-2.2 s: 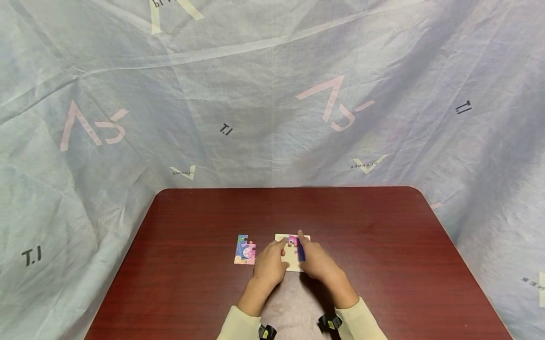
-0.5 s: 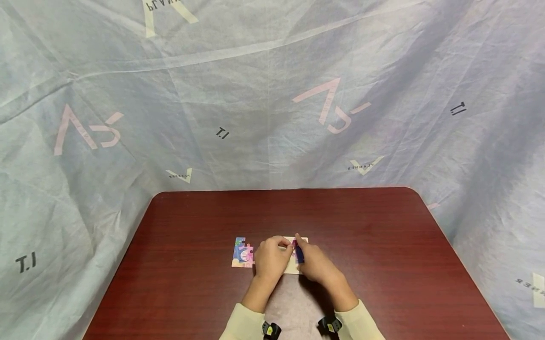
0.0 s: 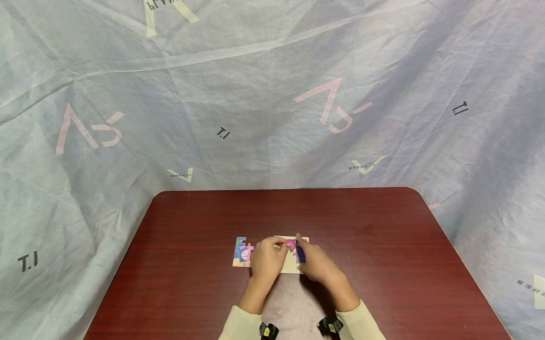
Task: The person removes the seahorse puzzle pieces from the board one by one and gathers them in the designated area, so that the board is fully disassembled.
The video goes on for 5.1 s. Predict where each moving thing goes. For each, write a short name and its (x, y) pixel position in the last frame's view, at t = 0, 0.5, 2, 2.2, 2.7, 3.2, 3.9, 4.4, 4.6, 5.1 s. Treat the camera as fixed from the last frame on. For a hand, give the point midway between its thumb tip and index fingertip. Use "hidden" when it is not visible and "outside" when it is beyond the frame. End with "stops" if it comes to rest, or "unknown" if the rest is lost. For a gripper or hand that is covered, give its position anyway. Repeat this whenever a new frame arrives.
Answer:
pink seahorse head puzzle piece: (290, 244) (286, 244) (273, 244) (272, 244) (267, 242) (259, 241) (251, 240) stops
left hand: (289, 243) (285, 244) (271, 243) (270, 242) (265, 241) (257, 239) (248, 237) stops

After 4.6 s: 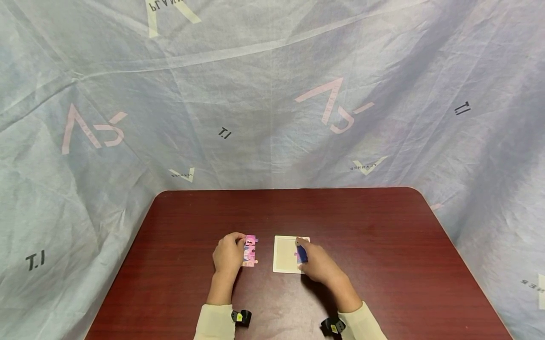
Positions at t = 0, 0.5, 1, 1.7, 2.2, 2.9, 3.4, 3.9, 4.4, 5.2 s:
left hand: (248, 239) (248, 238) (251, 241) (251, 241) (260, 241) (281, 252) (294, 265) (295, 266) (298, 268) (299, 270)

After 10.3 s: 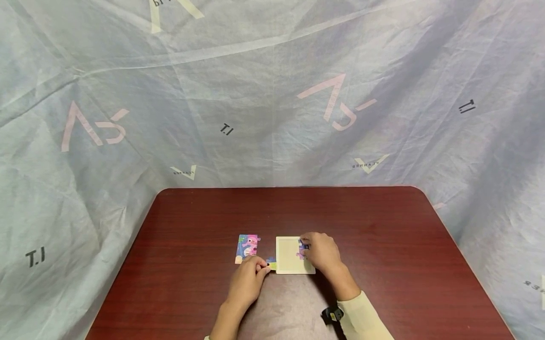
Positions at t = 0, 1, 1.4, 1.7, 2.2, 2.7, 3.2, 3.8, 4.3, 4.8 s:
yellow and blue corner puzzle piece: (272, 264) (258, 259) stops
left hand: (270, 269) (255, 264) (257, 262) (256, 261) (259, 263) (261, 265) (262, 265) (280, 268) (296, 270) (303, 263)

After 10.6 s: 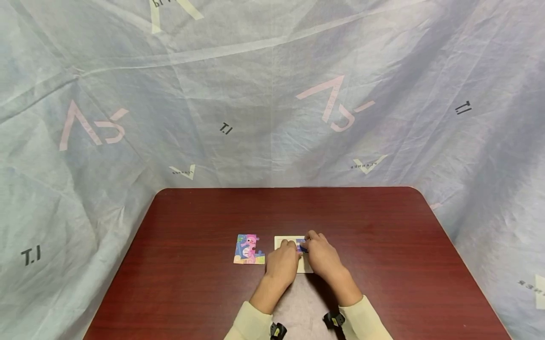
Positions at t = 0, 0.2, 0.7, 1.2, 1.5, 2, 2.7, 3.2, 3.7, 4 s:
dark blue and pink puzzle piece: (301, 250) (301, 250) (301, 250) (301, 248) (301, 248) (302, 249) (302, 251) (297, 252) (292, 253) (287, 251)
left hand: (300, 254) (300, 253) (300, 253) (300, 248) (301, 249) (301, 250) (301, 254) (298, 253) (294, 253) (288, 252)

